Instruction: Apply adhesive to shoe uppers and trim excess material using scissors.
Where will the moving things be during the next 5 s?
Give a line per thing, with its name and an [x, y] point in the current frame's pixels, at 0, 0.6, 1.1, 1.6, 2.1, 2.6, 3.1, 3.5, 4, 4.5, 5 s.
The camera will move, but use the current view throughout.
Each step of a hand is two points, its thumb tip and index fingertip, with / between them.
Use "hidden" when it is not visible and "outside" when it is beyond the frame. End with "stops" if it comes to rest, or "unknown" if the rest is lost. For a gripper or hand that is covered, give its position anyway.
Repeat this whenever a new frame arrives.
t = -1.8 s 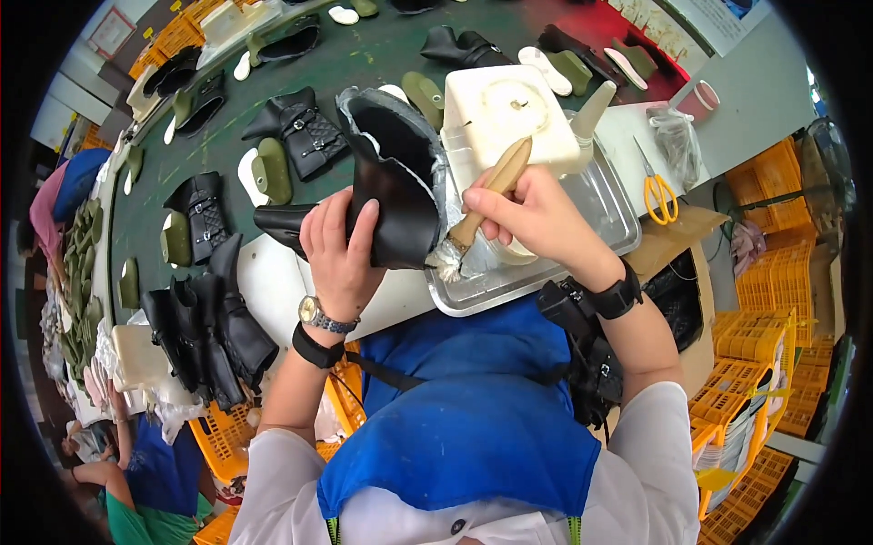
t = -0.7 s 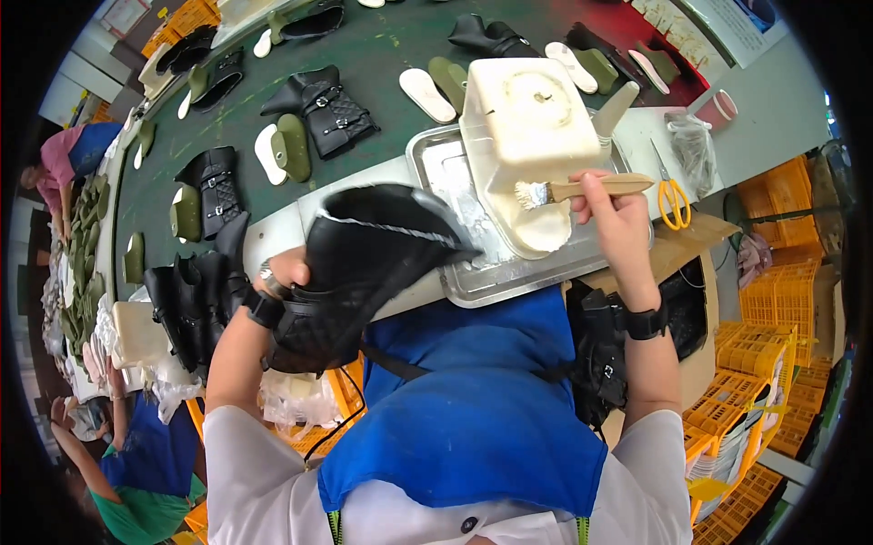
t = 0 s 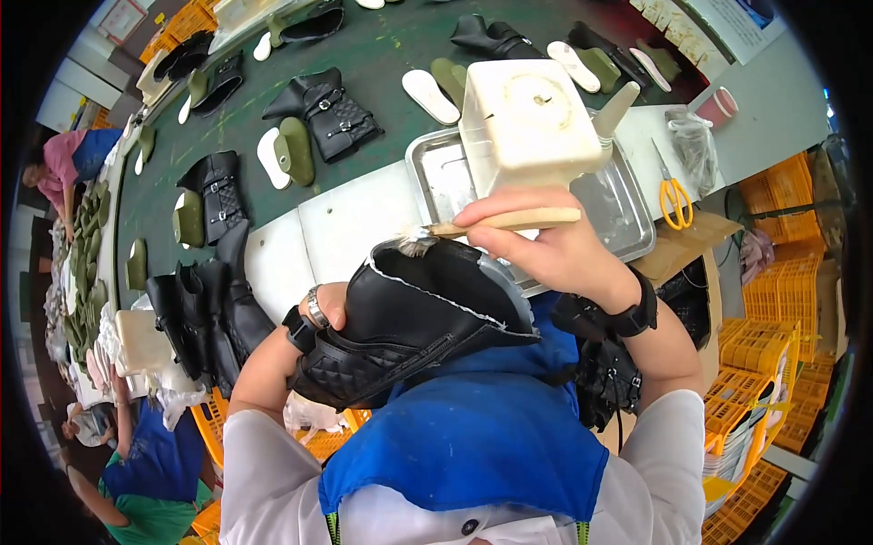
wooden-handled glue brush: [488, 225] [480, 235] [470, 229] [521, 215] [579, 216] [553, 206] stops
black buckled boot upper: hidden [398, 320] [404, 320] [400, 310] [406, 235] [326, 209] [428, 187] [406, 174] [146, 178] [164, 220] [164, 233]
right hand: [475, 241]/[464, 228] [472, 247]/[475, 241] [455, 242]/[452, 232] [516, 215]/[508, 214] [571, 211]/[573, 209] [534, 266]/[535, 233] [474, 284]/[473, 229] [461, 275]/[455, 224] [489, 288]/[481, 245] [464, 294]/[455, 265] [483, 318]/[465, 290]

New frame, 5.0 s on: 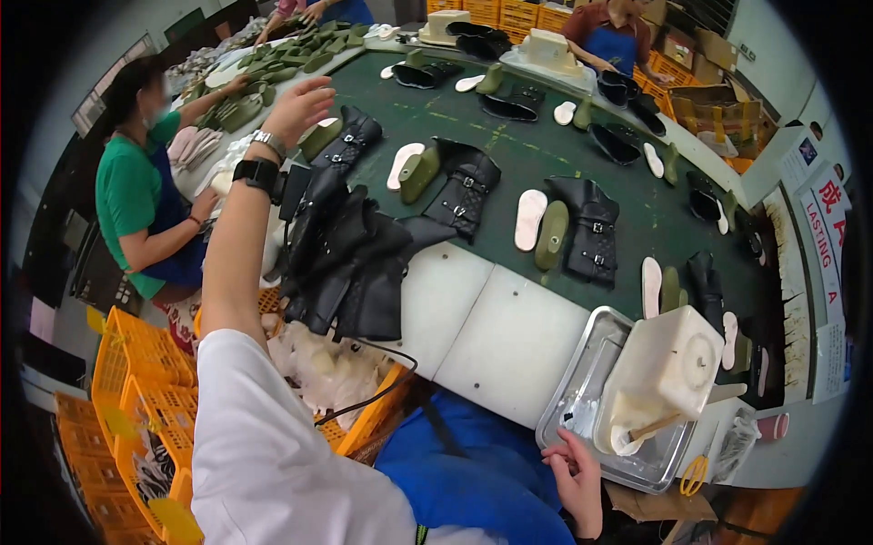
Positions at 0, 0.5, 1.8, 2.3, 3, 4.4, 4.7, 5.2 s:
wooden-handled glue brush: [652, 426] [652, 426] [652, 426] [652, 426] [654, 430] [663, 424] [662, 395] [667, 413]
black buckled boot upper: hidden [308, 195] [589, 379] [584, 378] [529, 339] [553, 411] [581, 414] [584, 388]
left hand: [326, 91]/[329, 83] [290, 221]/[282, 218] [507, 454]/[571, 361] [518, 418]/[564, 337] [482, 373]/[517, 346] [470, 427]/[555, 404] [525, 443]/[590, 380] [533, 416]/[590, 363]
right hand: [554, 459]/[559, 432] [561, 478]/[564, 457] [518, 447]/[528, 441] [571, 451]/[590, 432] [648, 425]/[648, 430] [656, 422]/[654, 420] [655, 392]/[654, 393] [658, 406]/[656, 404]

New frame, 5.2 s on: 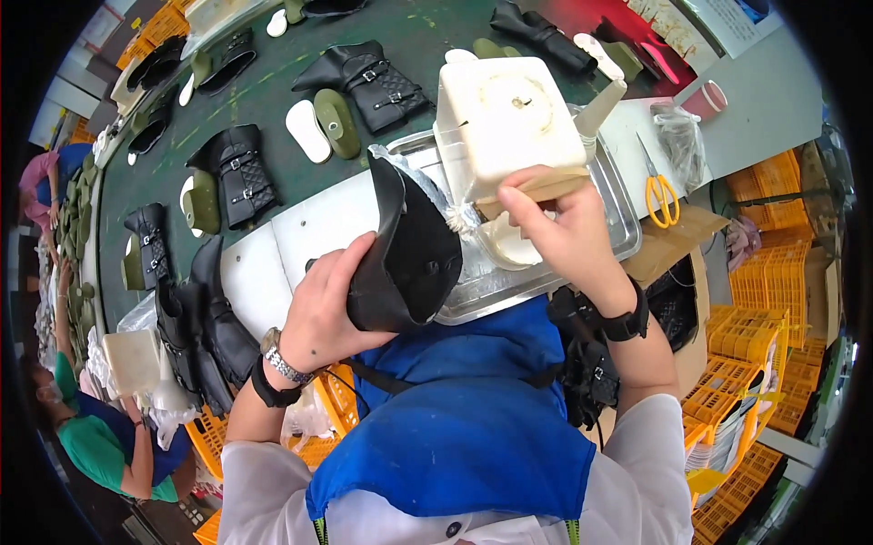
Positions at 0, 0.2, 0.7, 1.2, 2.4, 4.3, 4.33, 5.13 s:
wooden-handled glue brush: [518, 199] [517, 211] [498, 223] [456, 281] [498, 228] [534, 223] [522, 229] [492, 274]
black buckled boot upper: [402, 256] [405, 256] [387, 237] [359, 217] [318, 208] [417, 338] [416, 338] [397, 342]
left hand: [389, 323]/[372, 235] [390, 332]/[370, 234] [381, 314]/[356, 235] [359, 278]/[355, 238] [331, 286]/[270, 213] [374, 295]/[443, 270] [376, 296]/[443, 272] [363, 309]/[426, 281]
right hand: [499, 202]/[499, 199] [508, 203]/[505, 204] [483, 222]/[482, 214] [442, 283]/[445, 275] [482, 227]/[482, 212] [529, 222]/[510, 215] [511, 231]/[493, 223] [484, 279]/[489, 276]

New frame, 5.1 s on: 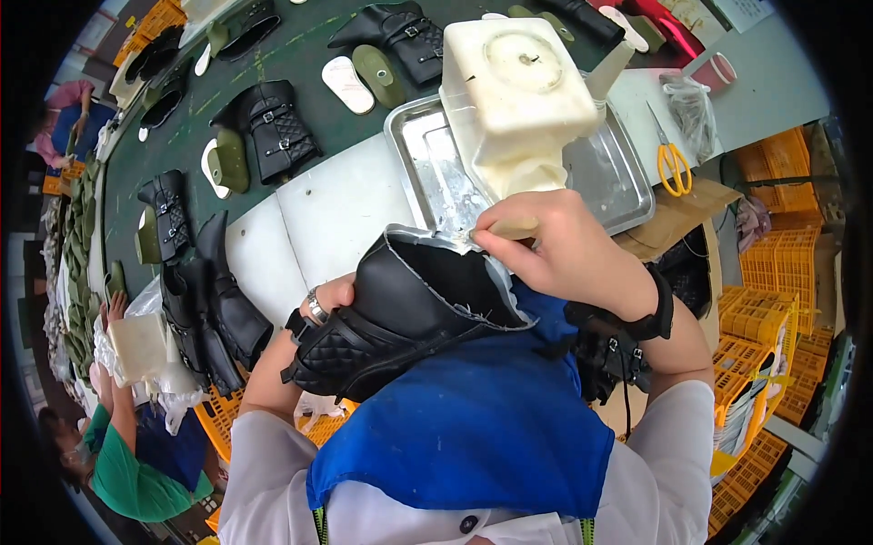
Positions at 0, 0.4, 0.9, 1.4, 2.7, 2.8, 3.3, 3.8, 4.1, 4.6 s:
wooden-handled glue brush: [494, 232] [482, 215] [516, 205] [609, 178] [556, 201] [553, 195] [545, 176] stops
black buckled boot upper: [398, 313] [395, 316] [386, 315] [305, 167] [246, 204] [253, 207] [315, 196] [297, 182] [285, 188] [90, 236]
left hand: [361, 278]/[429, 250] [355, 300]/[422, 263] [324, 317]/[391, 274] [329, 241]/[273, 176] [293, 240]/[248, 200] [283, 238]/[250, 196] [343, 209]/[310, 172] [332, 234]/[329, 206] [309, 238]/[298, 203] [117, 241]/[116, 238]
right hand: [487, 241]/[492, 238] [467, 231]/[471, 225] [501, 206]/[496, 207] [626, 165]/[597, 162] [544, 205]/[550, 202] [545, 207]/[549, 195] [451, 284]/[443, 229] [402, 202]/[383, 191] [389, 208]/[372, 199] [422, 284]/[407, 267]

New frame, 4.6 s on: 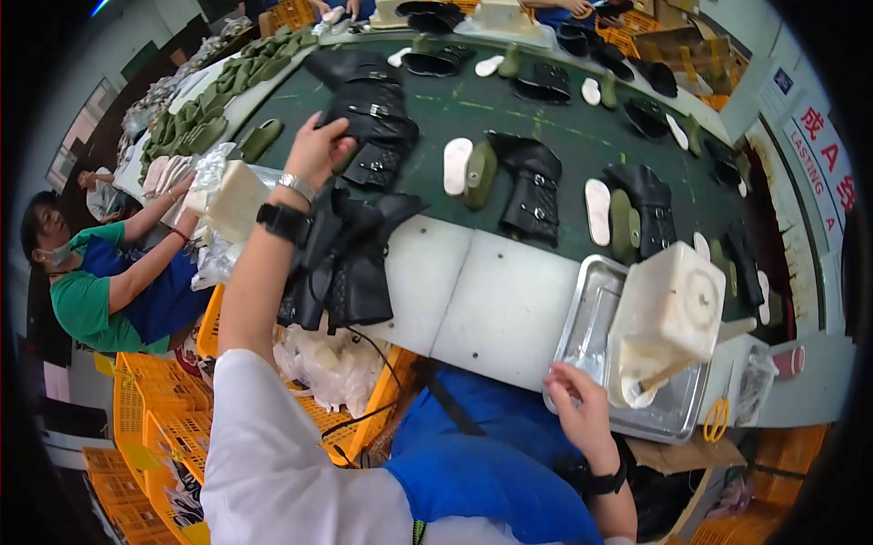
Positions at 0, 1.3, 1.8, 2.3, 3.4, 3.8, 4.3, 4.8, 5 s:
black buckled boot upper: [360, 95] [302, 152] stops
bunch of black boot uppers: [581, 508] [581, 508] [581, 508] [581, 508] [585, 519] [569, 509] outside outside [747, 508]
left hand: [343, 120]/[342, 117] [582, 474]/[603, 456] [546, 474]/[574, 461] [533, 461]/[566, 456] [599, 503]/[593, 476] [582, 496]/[583, 473] [620, 479]/[615, 478] [625, 469]/[628, 464] [615, 466]/[635, 449]
right hand: [554, 385]/[552, 367] [637, 423]/[633, 420] outside [624, 544]/outside [570, 539]/[601, 522] [560, 520]/[578, 504] outside unknown

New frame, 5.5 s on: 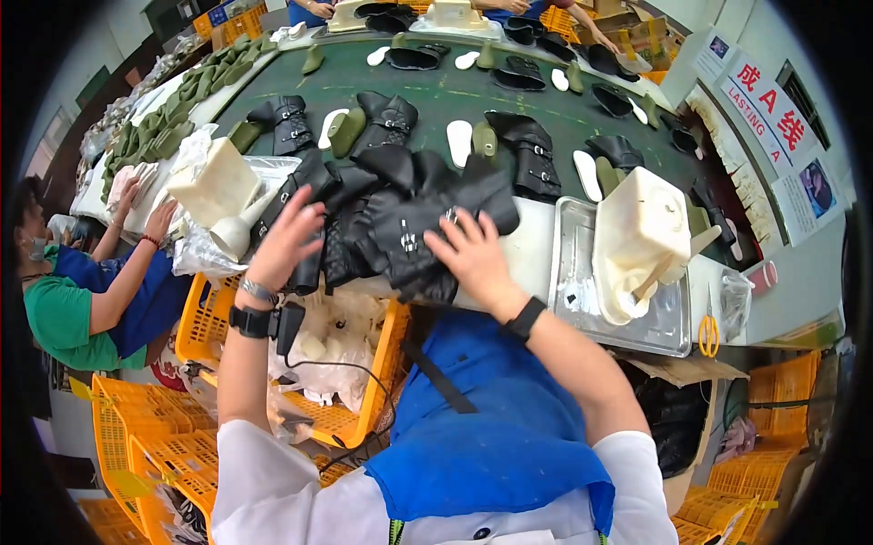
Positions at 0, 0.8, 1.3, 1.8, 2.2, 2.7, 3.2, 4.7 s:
bunch of black boot uppers: [624, 425] [624, 425] [592, 430] [581, 424] [617, 433] [726, 430] [588, 236] [395, 207]
left hand: [307, 209]/[310, 192] [533, 375]/[559, 346] [563, 426]/[594, 412] unknown
right hand: [453, 254]/[432, 234] [662, 411]/[669, 402] [604, 451]/[607, 446] [609, 413]/[604, 405] [634, 460]/[636, 446] [714, 472]/[733, 465] [617, 258]/[622, 228] [430, 272]/[411, 261]

